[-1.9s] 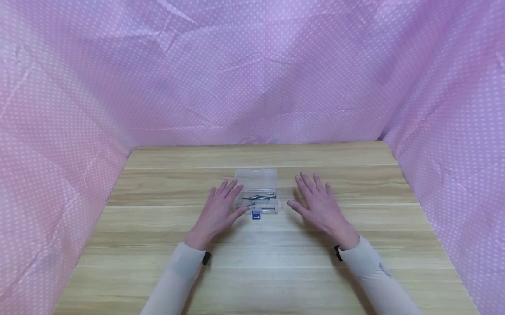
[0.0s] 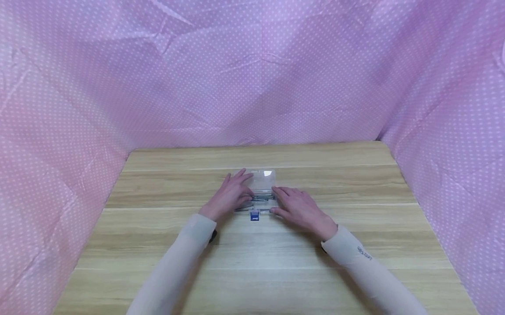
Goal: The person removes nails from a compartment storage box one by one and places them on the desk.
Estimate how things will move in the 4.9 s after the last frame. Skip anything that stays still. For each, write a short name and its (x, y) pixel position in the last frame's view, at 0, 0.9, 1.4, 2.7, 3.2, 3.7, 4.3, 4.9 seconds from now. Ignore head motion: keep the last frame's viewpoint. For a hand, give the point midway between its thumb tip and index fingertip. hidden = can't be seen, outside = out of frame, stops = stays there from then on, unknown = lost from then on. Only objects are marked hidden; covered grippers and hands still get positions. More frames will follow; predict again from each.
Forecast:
metal nail: hidden hidden hidden (245, 198) (243, 210) (240, 217) (236, 223) (231, 224)
left hand: (250, 200) (249, 201) (248, 200) (237, 205) (234, 215) (231, 220) (227, 224) (222, 227)

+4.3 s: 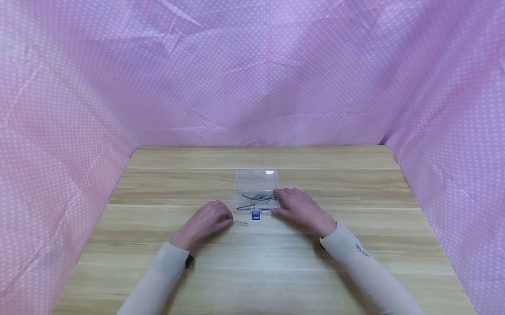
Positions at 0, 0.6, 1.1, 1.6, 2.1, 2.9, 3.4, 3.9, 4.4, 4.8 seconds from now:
left hand: (229, 223) (224, 225) (225, 227) (225, 227) (225, 227) (226, 218) (239, 199) (247, 198) stops

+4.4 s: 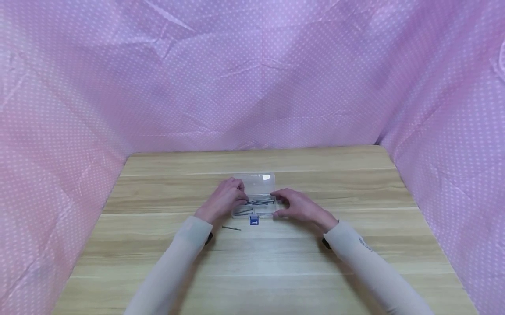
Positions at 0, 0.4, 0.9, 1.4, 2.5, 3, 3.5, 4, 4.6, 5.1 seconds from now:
metal nail: hidden hidden hidden hidden (248, 201) (242, 201) (236, 206) (233, 213) (229, 225) (228, 230)
left hand: (245, 204) (244, 205) (244, 205) (243, 203) (239, 203) (235, 204) (231, 210) (226, 217) (223, 228) (223, 233)

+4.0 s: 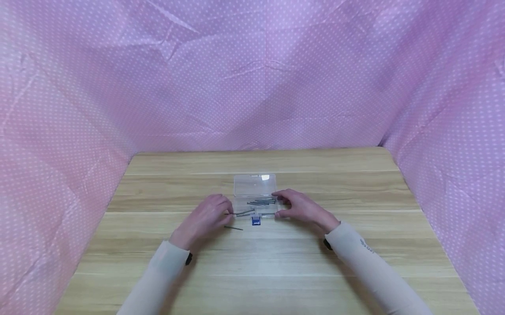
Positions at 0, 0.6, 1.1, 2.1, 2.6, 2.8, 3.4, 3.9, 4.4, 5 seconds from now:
metal nail: (235, 214) (232, 224) (231, 230) stops
left hand: (229, 217) (226, 228) (226, 233) (226, 237) (225, 235) (225, 235) (236, 220) (241, 214) stops

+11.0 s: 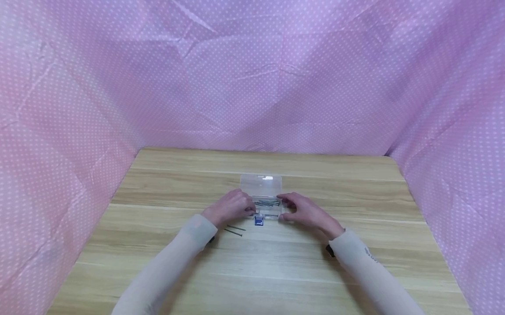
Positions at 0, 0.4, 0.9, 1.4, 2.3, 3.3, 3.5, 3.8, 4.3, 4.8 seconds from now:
left hand: (252, 214) (249, 212) (241, 208) (243, 207) (243, 207) (245, 207) (246, 208) stops

